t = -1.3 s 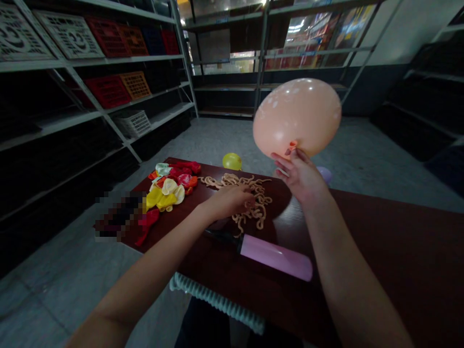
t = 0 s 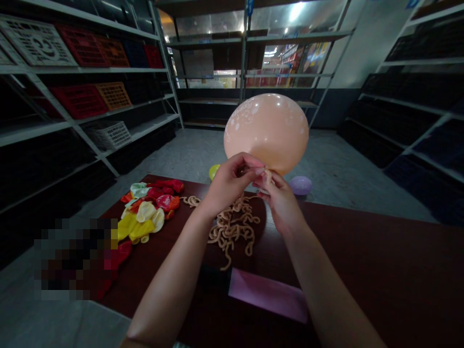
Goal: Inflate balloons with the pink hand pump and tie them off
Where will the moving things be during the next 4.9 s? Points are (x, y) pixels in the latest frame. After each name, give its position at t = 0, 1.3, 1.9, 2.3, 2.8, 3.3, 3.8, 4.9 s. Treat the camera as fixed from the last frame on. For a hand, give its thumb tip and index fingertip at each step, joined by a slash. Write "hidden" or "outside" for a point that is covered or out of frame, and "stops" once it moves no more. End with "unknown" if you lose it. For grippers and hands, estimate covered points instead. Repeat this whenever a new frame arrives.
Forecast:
peach printed balloon: (266, 133) (254, 152) (245, 170) (258, 152) (270, 153) (283, 146) (263, 155) (256, 143)
short beige string: (265, 175) (264, 170) (273, 168) (280, 166) (257, 173) (259, 183) (253, 182) (266, 187)
left hand: (266, 169)/(263, 168) (263, 172)/(267, 173) (258, 185)/(274, 176) (263, 168)/(267, 167) (255, 157)/(256, 157) (257, 159)/(263, 159) (254, 159)/(258, 155) (269, 165)/(269, 163)
right hand: (261, 171)/(255, 173) (258, 174)/(253, 175) (269, 167)/(257, 167) (282, 164)/(273, 170) (264, 172)/(261, 183) (248, 182)/(254, 183) (253, 189)/(252, 193) (263, 173)/(266, 180)

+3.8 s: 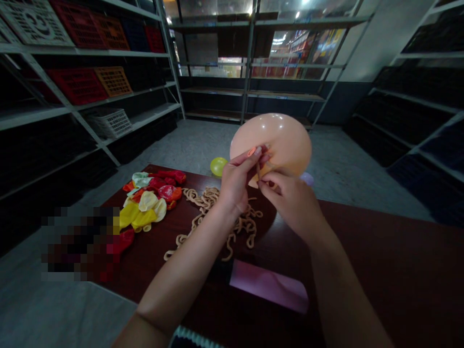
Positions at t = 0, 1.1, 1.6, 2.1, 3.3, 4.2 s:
peach printed balloon: (271, 147) (264, 134) (246, 90) (258, 154) (312, 104) (293, 142)
short beige string: (259, 175) (272, 180) (273, 173) (274, 165) (281, 174) (283, 184)
left hand: (261, 150)/(265, 147) (277, 157)/(277, 155) (278, 157)/(282, 151) (272, 156)/(276, 158) (279, 181)/(285, 173) (273, 183)/(277, 183)
right hand: (259, 181)/(256, 186) (271, 165)/(272, 173) (278, 163)/(263, 160) (271, 166)/(272, 176) (281, 172)/(290, 183) (280, 179)/(279, 188)

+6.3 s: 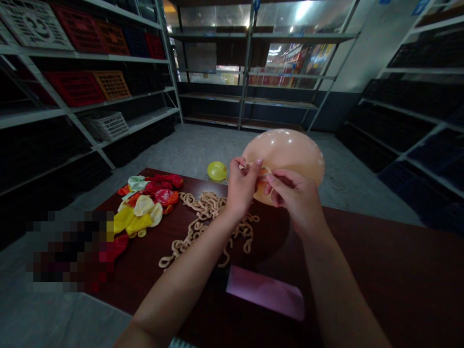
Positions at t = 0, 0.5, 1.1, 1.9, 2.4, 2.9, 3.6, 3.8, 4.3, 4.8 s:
peach printed balloon: (283, 164) (284, 163) (280, 173) (282, 163) (275, 167) (251, 162) (264, 164) (262, 157) (250, 162) (256, 161)
short beige string: (257, 174) (262, 174) (268, 175) (278, 172) (271, 172) (269, 174) (268, 176) (263, 175) (269, 175) (257, 177)
left hand: (262, 156)/(249, 160) (277, 169)/(265, 173) (277, 164)/(268, 172) (280, 172)/(281, 168) (271, 171)/(273, 175) (267, 177)/(271, 179) (264, 173)/(266, 176) (262, 172)/(264, 175) (260, 178)/(266, 179) (257, 175)/(257, 177)
right hand: (265, 173)/(265, 178) (269, 174)/(268, 177) (264, 182)/(262, 181) (275, 172)/(273, 173) (271, 174)/(269, 175) (271, 175)/(270, 176) (271, 178)/(267, 178) (268, 180)/(263, 179) (270, 179)/(268, 178) (261, 183)/(256, 181)

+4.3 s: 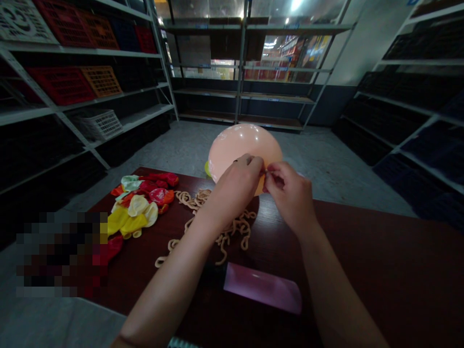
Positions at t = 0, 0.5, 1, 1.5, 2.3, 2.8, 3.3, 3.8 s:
peach printed balloon: (245, 158) (251, 156) (237, 158) (261, 147) (267, 151) (262, 160) (261, 158) (265, 152)
short beige string: (265, 171) (253, 173) (259, 171) (265, 170) (258, 170) (262, 172) (265, 177) (262, 178)
right hand: (266, 175)/(264, 173) (257, 179)/(252, 177) (260, 175)/(256, 175) (264, 173)/(262, 173) (261, 176)/(256, 175) (263, 176)/(258, 174) (264, 177)/(262, 177) (264, 177)/(260, 178)

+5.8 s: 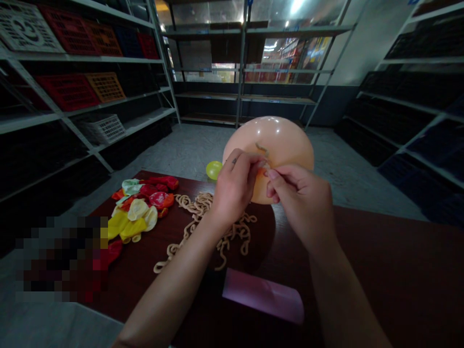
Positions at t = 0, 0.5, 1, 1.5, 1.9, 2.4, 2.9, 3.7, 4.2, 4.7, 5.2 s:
peach printed balloon: (269, 157) (299, 143) (287, 148) (293, 144) (301, 134) (292, 141) (294, 148) (293, 140) (304, 132) (280, 156) (290, 104)
short beige string: (263, 158) (260, 164) (265, 163) (257, 165) (250, 162) (265, 160) (265, 166) (254, 160) (259, 159) (255, 162) (268, 158)
left hand: (260, 162)/(263, 164) (255, 157)/(260, 162) (267, 166)/(266, 165) (260, 153)/(254, 162) (251, 146)/(251, 159) (272, 164)/(273, 152) (268, 160)/(264, 161) (250, 149)/(247, 157) (256, 152)/(252, 155) (251, 152)/(247, 159) (265, 156)/(260, 157)
right hand: (268, 170)/(265, 182) (267, 175)/(264, 181) (274, 171)/(269, 177) (262, 176)/(260, 182) (257, 178)/(255, 187) (269, 169)/(266, 177) (267, 172)/(263, 175) (256, 179)/(254, 185) (260, 175)/(259, 178) (259, 178)/(255, 182) (274, 171)/(272, 164)

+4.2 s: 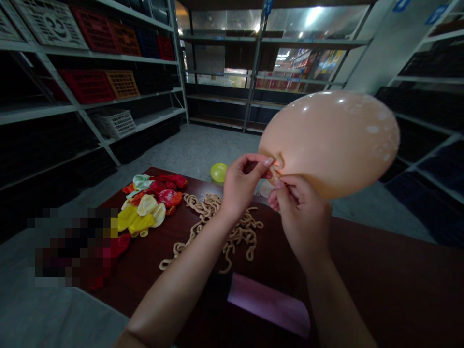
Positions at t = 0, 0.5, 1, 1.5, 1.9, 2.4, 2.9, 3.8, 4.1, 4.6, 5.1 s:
peach printed balloon: (328, 145) (299, 165) (313, 116) (266, 129) (243, 192) (243, 192) (243, 192) hidden hidden hidden hidden
pink hand pump: (260, 303) (260, 303) (260, 303) (260, 303) (238, 299) (235, 305) (234, 337) (269, 338) outside outside outside
red uninflated balloon: (116, 248) (116, 248) (116, 248) (116, 248) (116, 248) (120, 248) (134, 247) (220, 252) (217, 219) (234, 213) (236, 223)
left hand: (273, 159)/(269, 161) (267, 159)/(262, 165) (281, 164)/(275, 165) (261, 169)/(261, 160) (195, 189)/(197, 181) (128, 249)/(124, 233) (129, 231)/(149, 226) (222, 226)/(225, 234) (215, 198)/(223, 198) (227, 193)/(240, 192) (236, 206)/(244, 210)
right hand: (276, 182)/(274, 185) (274, 185)/(269, 188) (289, 180)/(286, 172) (293, 231)/(286, 214) (253, 286)/(257, 263) (241, 304)/(255, 276) (241, 297)/(231, 298) (274, 292)/(245, 292) (268, 306)/(239, 306) (268, 310)/(236, 308) (267, 305)/(238, 303)

